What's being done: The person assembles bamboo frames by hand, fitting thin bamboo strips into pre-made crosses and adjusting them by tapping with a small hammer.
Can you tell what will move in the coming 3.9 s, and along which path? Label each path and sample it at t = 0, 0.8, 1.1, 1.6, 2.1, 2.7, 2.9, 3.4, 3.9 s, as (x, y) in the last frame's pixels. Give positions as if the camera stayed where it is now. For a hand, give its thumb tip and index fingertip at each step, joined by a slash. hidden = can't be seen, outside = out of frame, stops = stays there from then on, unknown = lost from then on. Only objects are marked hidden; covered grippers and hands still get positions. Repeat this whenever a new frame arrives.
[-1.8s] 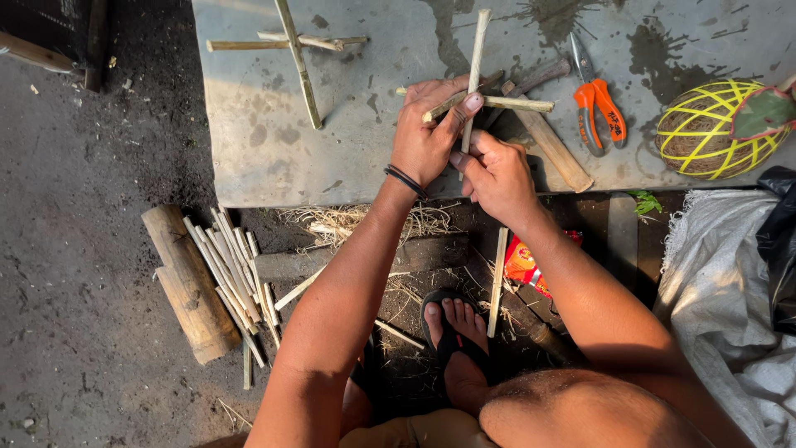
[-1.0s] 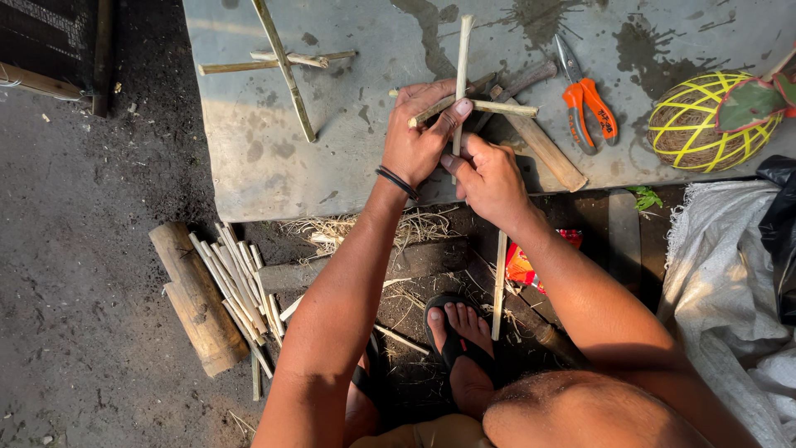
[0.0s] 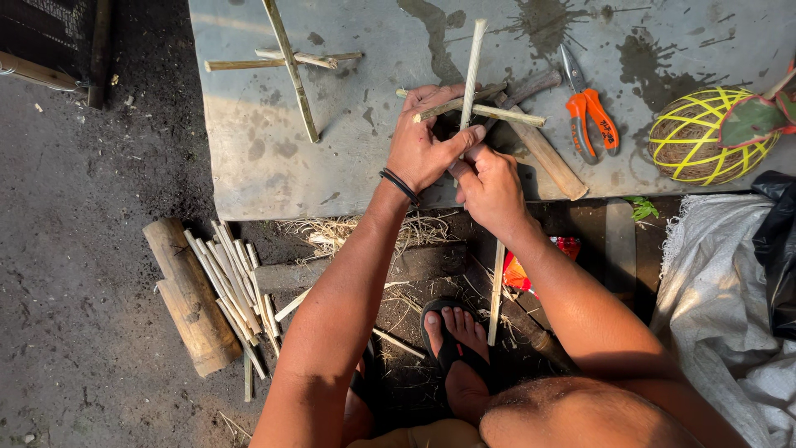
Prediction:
left hand: (480, 130)/(471, 91) (473, 120)/(471, 93) (478, 118)/(476, 95) (482, 119)/(478, 97) (482, 115)/(477, 94) (480, 114)/(478, 92) (480, 115)/(476, 96) (479, 111)/(474, 96) (482, 96)/(475, 83)
right hand: (450, 159)/(453, 158) (454, 161)/(463, 145) (455, 157)/(459, 154) (463, 160)/(460, 172) (459, 158)/(468, 137) (452, 155)/(455, 142) (451, 157)/(453, 150) (449, 157)/(450, 153) (465, 174)/(475, 139)

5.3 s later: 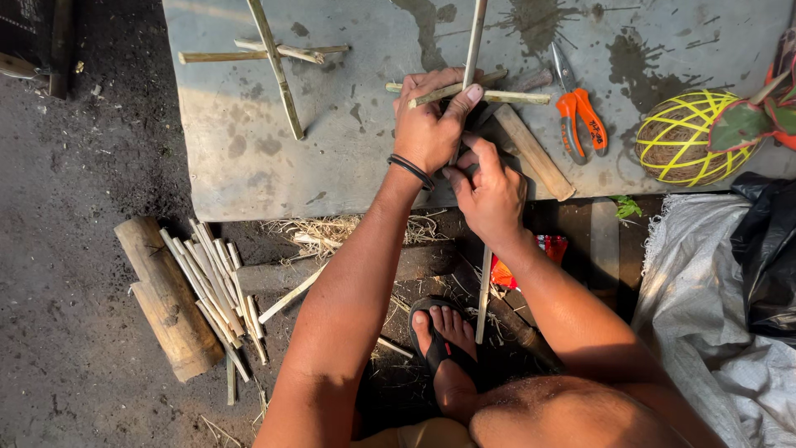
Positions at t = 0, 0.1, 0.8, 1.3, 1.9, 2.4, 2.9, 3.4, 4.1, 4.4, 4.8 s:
right hand: (450, 170)/(467, 135) (451, 171)/(468, 136) (514, 101)/(520, 97) (502, 102)/(514, 99) (499, 100)/(515, 101) (504, 92)/(521, 94) (506, 89)/(521, 92) (505, 90)/(519, 92) (552, 113)/(568, 102) (680, 183)/(756, 193) (650, 162)/(753, 120)

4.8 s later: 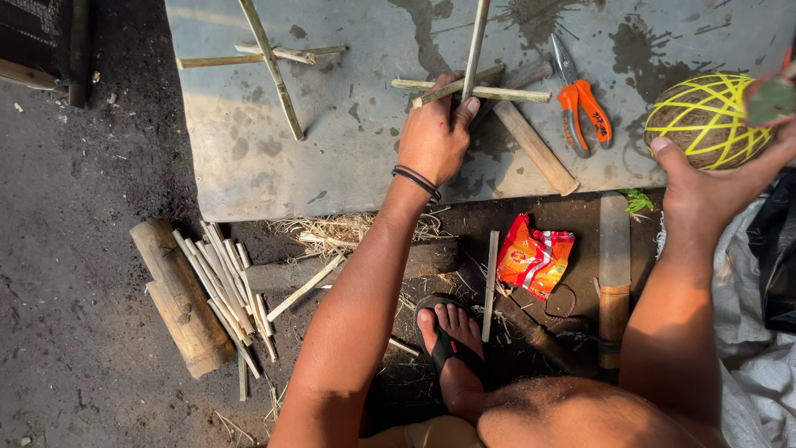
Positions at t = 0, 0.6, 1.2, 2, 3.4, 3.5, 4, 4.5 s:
thin bamboo strip: (469, 80) (489, 54) (511, 26) (468, 77) (468, 80) (468, 82) (465, 83) (464, 90)
thin bamboo strip: (475, 92) (413, 86) (405, 81) (476, 85) (482, 95) (480, 95) (472, 98) (470, 106)
plant in yellow-netted fibre ball: (709, 122) (503, 65) (492, 84) (725, 60) (715, 113) stops
left hand: (475, 100)/(465, 76) (459, 107)/(459, 93) (474, 118)/(466, 104) (472, 94)/(463, 73) (470, 107)/(457, 89) (470, 106)/(458, 90) (467, 107)/(460, 76) (467, 114)/(458, 85)
right hand: (658, 160)/(770, 114) (493, 134)/(573, 21) (476, 162)/(552, 57) (699, 101)/(789, 42) (487, 119)/(500, 71) (501, 104)/(497, 81) (494, 116)/(489, 97) (489, 125)/(486, 101)

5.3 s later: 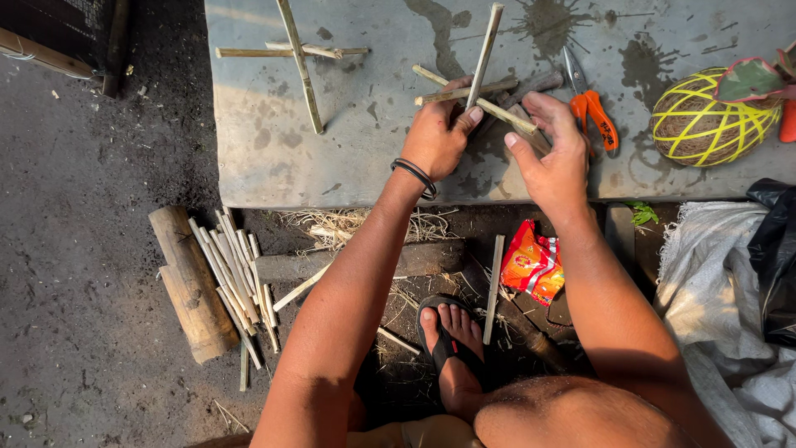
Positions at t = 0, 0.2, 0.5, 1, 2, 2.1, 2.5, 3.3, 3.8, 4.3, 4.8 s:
thin bamboo strip: (463, 92) (461, 91) (462, 96) (463, 99) (469, 96) (469, 95) (468, 92) (454, 89) (454, 75) stops
right hand: (510, 136)/(533, 96) (518, 136)/(540, 98) (518, 137)/(542, 100) (503, 130)/(510, 107) (517, 118)/(518, 106) (518, 117)/(518, 105) (513, 118)/(516, 104) (490, 123)/(500, 87) (484, 116)/(488, 86) (487, 108)/(494, 89) (486, 107)/(492, 87)

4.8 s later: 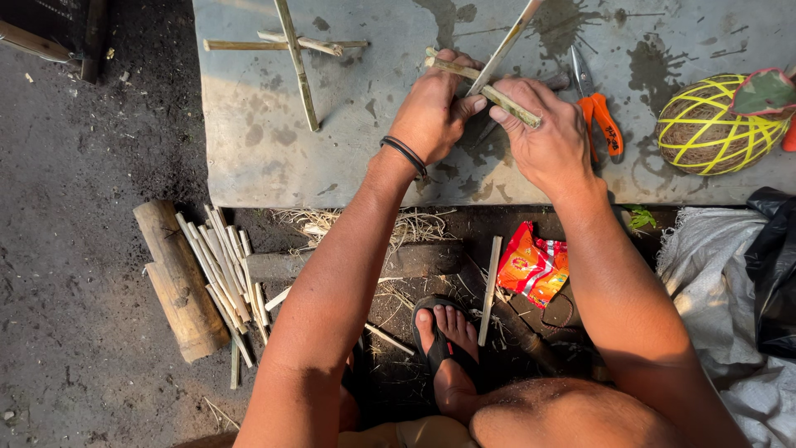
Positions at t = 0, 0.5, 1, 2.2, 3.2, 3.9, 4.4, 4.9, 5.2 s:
thin bamboo strip: (479, 85) (480, 86) (519, 96) (454, 249) (406, 300) (341, 213) (351, 212) (341, 225) (333, 229)
thin bamboo strip: (489, 92) (490, 95) (527, 116) (378, 268) (310, 308) (348, 236) (342, 246) (421, 218) (447, 197)
thin bamboo strip: (463, 71) (464, 73) (480, 105) (464, 139) stops
left hand: (481, 103)/(478, 76) (483, 104)/(476, 77) (475, 128)/(467, 47) (407, 297)/(390, 275) (342, 323)/(330, 315) (337, 246)/(343, 261) (350, 239)/(371, 231) (341, 235)/(351, 229) (322, 251)/(337, 219)
right hand: (491, 109)/(497, 89) (492, 109)/(503, 93) (524, 123)/(523, 109) (445, 281)/(422, 262) (389, 292)/(394, 290) (419, 251)/(399, 254) (405, 262)/(394, 255) (469, 232)/(465, 209) (494, 217)/(492, 201)

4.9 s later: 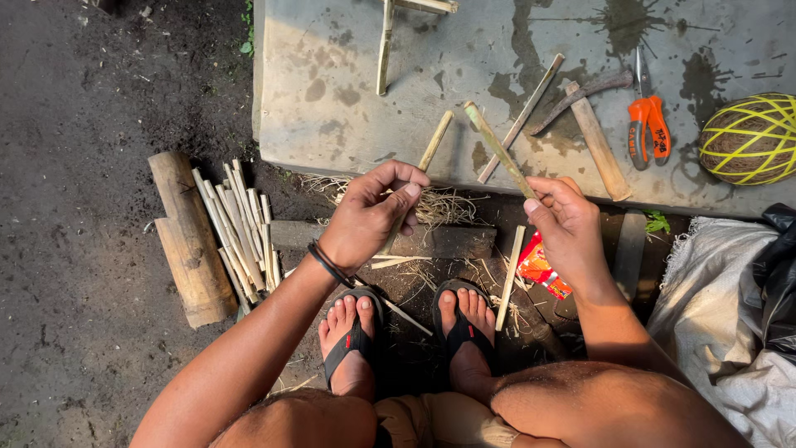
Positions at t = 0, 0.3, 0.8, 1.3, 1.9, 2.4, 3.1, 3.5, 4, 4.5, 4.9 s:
thin bamboo strip: (417, 178) (421, 176) (399, 162) (420, 170) (427, 180) (434, 187) (437, 200) (436, 198) (441, 206) stops
thin bamboo strip: (515, 174) (537, 159) (661, 78) stops
thin bamboo strip: (521, 118) (521, 118) (521, 118) (518, 118) (451, 191) (439, 197) (440, 203) (440, 202) (452, 200) (450, 204) (449, 207)
left hand: (417, 187)/(425, 184) (408, 197)/(426, 167) (402, 162)/(409, 161) (420, 187)/(424, 156) (425, 191)/(430, 175) (436, 205)/(429, 199) (443, 212)/(438, 204) (441, 213)/(435, 213) (441, 205)/(449, 189) (445, 215)/(451, 193) (447, 219)/(450, 197)
right hand: (527, 203)/(526, 182) (550, 192)/(551, 177) (649, 118)/(658, 112) (483, 153)/(497, 135) (468, 218)/(458, 194) (452, 229)/(447, 211) (449, 235)/(446, 224) (449, 236)/(445, 227) (445, 230)/(451, 223) (444, 237)/(446, 229) (442, 237)/(444, 229)

